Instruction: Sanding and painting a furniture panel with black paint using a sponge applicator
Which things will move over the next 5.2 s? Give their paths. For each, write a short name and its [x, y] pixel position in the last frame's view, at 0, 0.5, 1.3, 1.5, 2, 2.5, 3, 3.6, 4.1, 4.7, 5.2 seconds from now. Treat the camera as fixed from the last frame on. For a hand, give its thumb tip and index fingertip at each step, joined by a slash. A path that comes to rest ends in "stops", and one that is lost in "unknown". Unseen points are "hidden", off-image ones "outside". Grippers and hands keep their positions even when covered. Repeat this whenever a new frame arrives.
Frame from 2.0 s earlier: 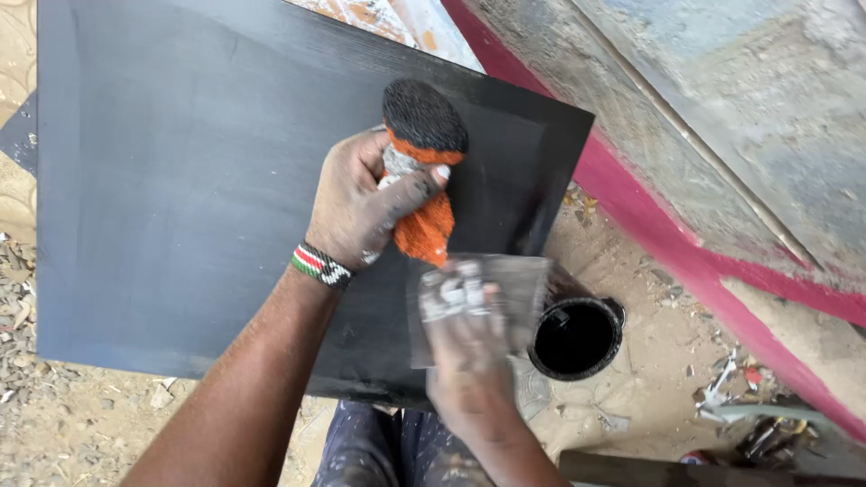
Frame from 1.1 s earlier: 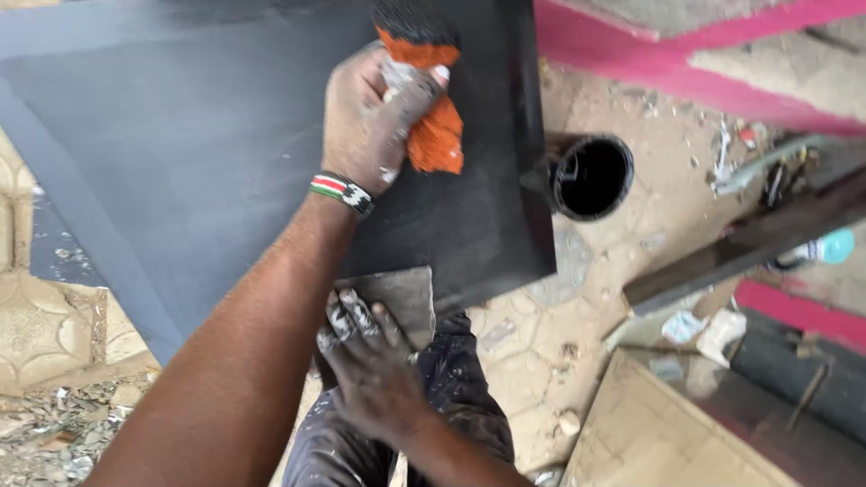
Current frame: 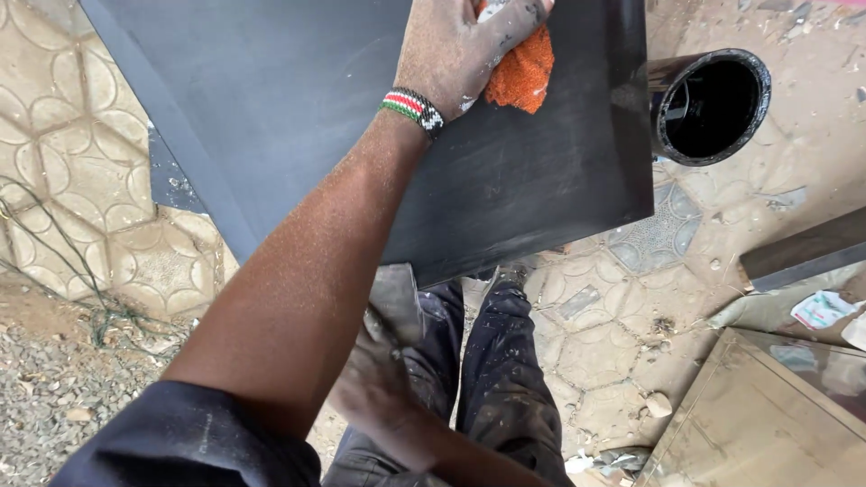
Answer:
black furniture panel: [365, 88] [365, 88] [365, 88] [365, 88] [365, 88] [365, 95] [373, 80] [379, 103] [355, 111] [348, 118] [343, 112]
orange and black sponge applicator: [518, 47] [436, 103] [443, 90] [446, 95] [234, 82] [217, 159] [109, 170] [165, 189] [167, 188] [146, 193] [171, 189]
gray sandpaper with purple backing: [386, 308] [506, 264] [378, 305] [701, 208] [429, 247] [455, 234] [360, 179] [285, 42] [385, 55] outside [452, 92]
left hand: [541, 0]/[495, 23] [460, 104]/[411, 106] [463, 103]/[472, 93] [462, 106]/[441, 114] [276, 87]/[284, 106] [240, 156]/[239, 138] [111, 170]/[151, 147] [158, 180]/[203, 164] [170, 181]/[209, 173] [142, 184]/[192, 177] [182, 179]/[210, 172]
right hand: [335, 355]/[328, 342] [469, 306]/[457, 274] [341, 353]/[315, 320] [675, 244]/[692, 219] [392, 265]/[386, 221] [376, 280]/[384, 208] [304, 240]/[272, 172] [225, 118]/[183, 26] [351, 127]/[304, 42] [580, 10]/outside [431, 175]/[424, 141]

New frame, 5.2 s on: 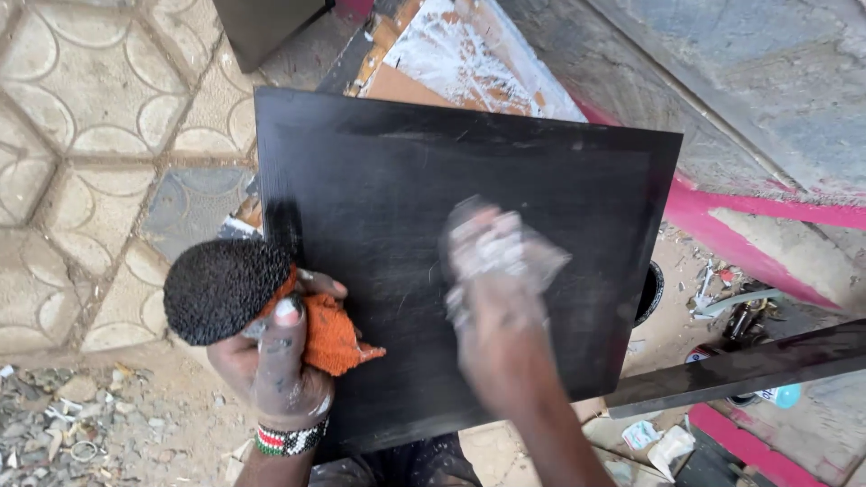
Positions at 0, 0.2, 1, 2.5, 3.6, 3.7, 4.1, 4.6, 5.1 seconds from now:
black furniture panel: [460, 277] [450, 268] [442, 256] [466, 271] [475, 251] [470, 252] [466, 253] [469, 257] [476, 256]
orange and black sponge applicator: [264, 308] [276, 309] [407, 281] [317, 355] [298, 387] [294, 390] [213, 423] outside outside
gray sandpaper with purple backing: [507, 257] [585, 290] [575, 240] [542, 209] [437, 164] [614, 182] [336, 212] [397, 237] [435, 161]
left hand: [294, 309]/[300, 292] [312, 308]/[322, 295] [428, 304]/[423, 290] [354, 360]/[330, 332] [308, 393]/[344, 376] [302, 399]/[346, 371] [210, 429]/[246, 388] outside outside/[258, 445]
right hand: [470, 317]/[470, 287] [618, 281]/[592, 255] [548, 202]/[563, 209] [504, 217]/[514, 196] [393, 180]/[386, 104] [571, 189]/[607, 121] [279, 268]/[246, 197] [349, 288]/[370, 247] [396, 209]/[369, 139]

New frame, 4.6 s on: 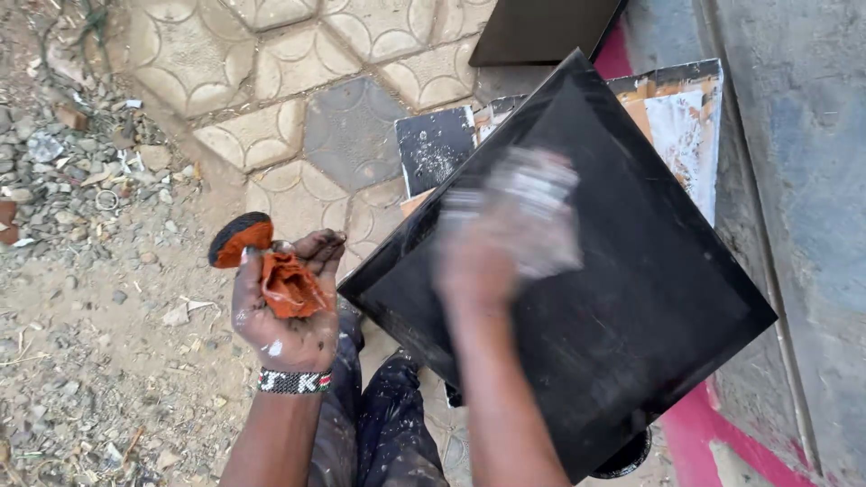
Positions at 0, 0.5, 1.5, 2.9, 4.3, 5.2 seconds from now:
black furniture panel: [568, 271] [580, 270] [564, 265] [536, 252] [546, 270] [506, 291]
orange and black sponge applicator: [268, 264] [322, 288] [347, 302] [224, 286] [464, 178] [448, 170]
gray sandpaper with purple backing: [530, 216] [613, 184] [599, 151] [417, 302] [652, 363] [601, 410]
left hand: [256, 260]/[289, 249] [320, 282]/[338, 255] [350, 310]/[368, 305] [219, 287]/[256, 263] [483, 172]/[459, 193] [450, 166]/[475, 161]
right hand: [467, 221]/[503, 209] [552, 196]/[584, 137] [553, 178]/[558, 130] [365, 316]/[383, 276] [692, 373]/[676, 370] [632, 421]/[628, 414]

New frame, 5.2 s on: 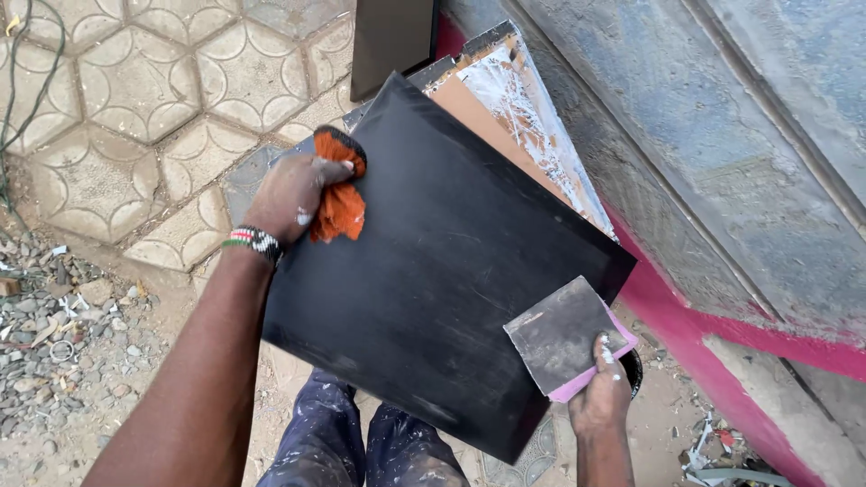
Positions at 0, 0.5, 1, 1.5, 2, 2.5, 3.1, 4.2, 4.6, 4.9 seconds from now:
black furniture panel: [447, 271] [491, 277] [489, 213] [468, 209] [482, 200] [503, 208] [474, 226] stops
orange and black sponge applicator: [338, 183] [346, 314] [365, 299] [324, 282] [407, 240] [401, 246] [495, 454] [578, 357] [573, 355] [578, 367]
gray sandpaper with purple backing: [568, 338] [624, 224] [627, 137] [412, 378] [647, 263] [375, 460] hidden [494, 304] stops
left hand: [338, 179]/[359, 167] [343, 294]/[374, 314] [359, 278]/[395, 302] [324, 275]/[324, 246] [419, 238]/[426, 223] [414, 247]/[418, 231] [489, 433]/[495, 438] [557, 392]/[554, 392] [557, 390]/[553, 386] [563, 386]/[563, 383]
right hand: [596, 335]/[592, 332] [649, 205]/[649, 198] [646, 118]/[643, 120] [441, 352]/[443, 317] [675, 284]/[681, 267] [409, 473]/[377, 441] [518, 444]/[508, 466] [580, 354]/[581, 347] [581, 350]/[579, 347] [585, 357]/[579, 358]

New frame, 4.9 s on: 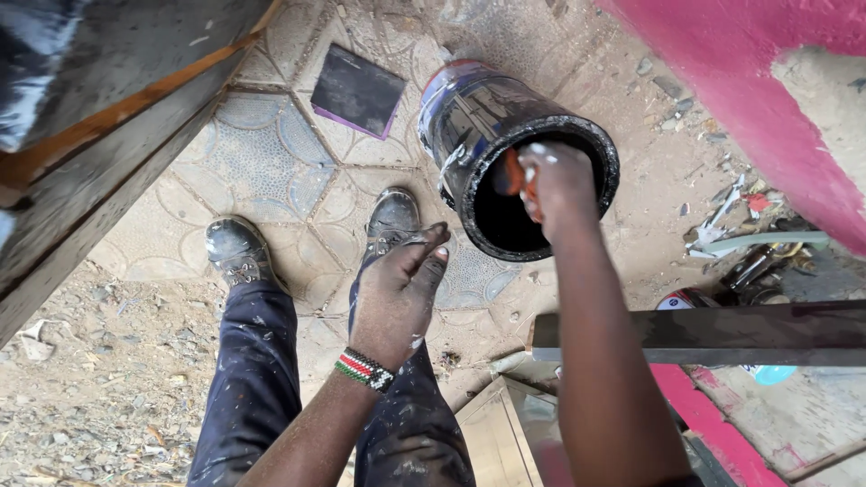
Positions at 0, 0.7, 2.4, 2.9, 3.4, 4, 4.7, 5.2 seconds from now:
orange and black sponge applicator: [514, 176] [521, 209] outside [134, 179] outside hidden [494, 280] [504, 175]
left hand: [441, 243]/[449, 232] [455, 246]/[462, 218] unknown
right hand: [527, 155]/[517, 159] [531, 188]/[530, 191] outside [126, 161]/[211, 193] outside unknown

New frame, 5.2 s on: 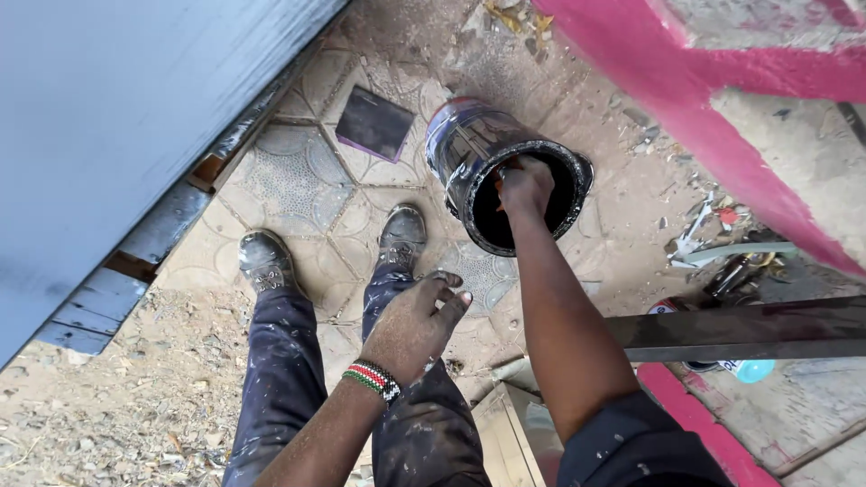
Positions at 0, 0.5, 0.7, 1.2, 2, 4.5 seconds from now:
orange and black sponge applicator: [501, 187] [496, 182] [515, 204] [506, 211] [552, 218] outside
left hand: [467, 293]/[459, 284] [455, 277]/[447, 270] [451, 253]/[446, 237] [467, 250]/[464, 213] [444, 296]/[456, 309] unknown
right hand: [497, 170]/[503, 158] [508, 171]/[500, 173] [519, 187]/[519, 193] [505, 198]/[505, 201] [571, 200]/[544, 200] outside

